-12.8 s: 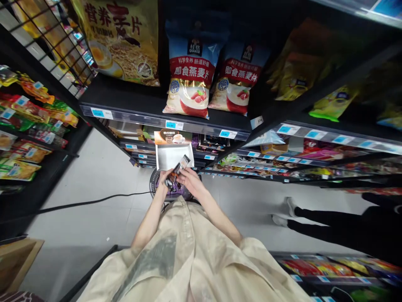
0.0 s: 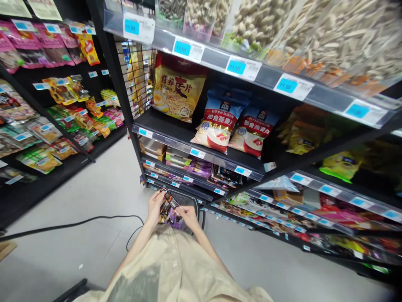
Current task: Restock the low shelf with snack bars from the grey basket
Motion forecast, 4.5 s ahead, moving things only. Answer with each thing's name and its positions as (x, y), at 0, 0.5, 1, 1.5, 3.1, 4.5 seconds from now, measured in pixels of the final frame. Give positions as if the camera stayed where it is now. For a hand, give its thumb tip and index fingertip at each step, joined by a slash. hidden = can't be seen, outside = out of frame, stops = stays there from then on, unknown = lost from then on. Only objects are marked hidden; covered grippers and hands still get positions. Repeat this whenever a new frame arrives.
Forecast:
dark brown snack bar: (172, 202) (176, 195) (176, 196) (172, 199) hidden (175, 188)
left hand: (165, 192)/(166, 191) (164, 188)/(163, 188) (163, 190)/(163, 186) (164, 188)/(163, 179) (181, 158)/(177, 158) (175, 207)/(173, 198)
right hand: (177, 207)/(174, 212) (191, 195)/(183, 199) (183, 202)/(183, 199) (177, 208)/(174, 203) unknown

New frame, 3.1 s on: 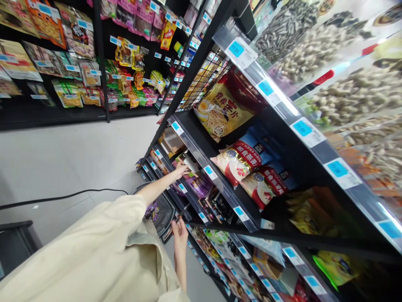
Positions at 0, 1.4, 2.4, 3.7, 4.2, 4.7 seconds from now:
white display box with orange flap: hidden (177, 192) (189, 173) hidden hidden hidden
dark brown snack bar: hidden (173, 189) (188, 174) hidden hidden hidden
left hand: (191, 166)/(187, 163) (165, 207)/(167, 197) (179, 180)/(177, 172) (182, 153)/(182, 155) (182, 155)/(183, 153) (172, 182)/(176, 177)

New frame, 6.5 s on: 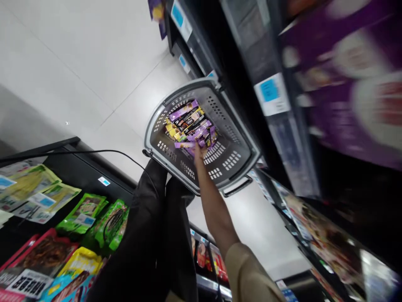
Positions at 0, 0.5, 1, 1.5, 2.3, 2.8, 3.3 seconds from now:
purple snack bar: (190, 145) outside hidden hidden hidden hidden hidden
right hand: (197, 143)/(198, 143) outside/(257, 280) unknown

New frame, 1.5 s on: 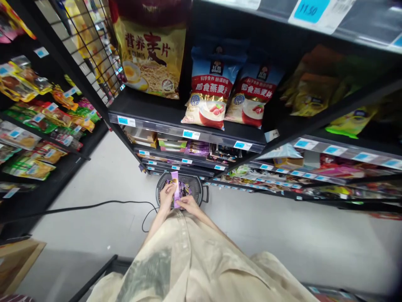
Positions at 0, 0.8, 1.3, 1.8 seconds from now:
purple snack bar: (176, 190) (181, 187) (184, 187) (205, 154)
left hand: (176, 187)/(175, 186) (173, 190)/(169, 189) (176, 190)/(174, 188) (169, 205)/(170, 203)
right hand: (177, 202)/(178, 207) (195, 179)/(194, 185) (185, 189)/(185, 188) (204, 151)/(205, 154)

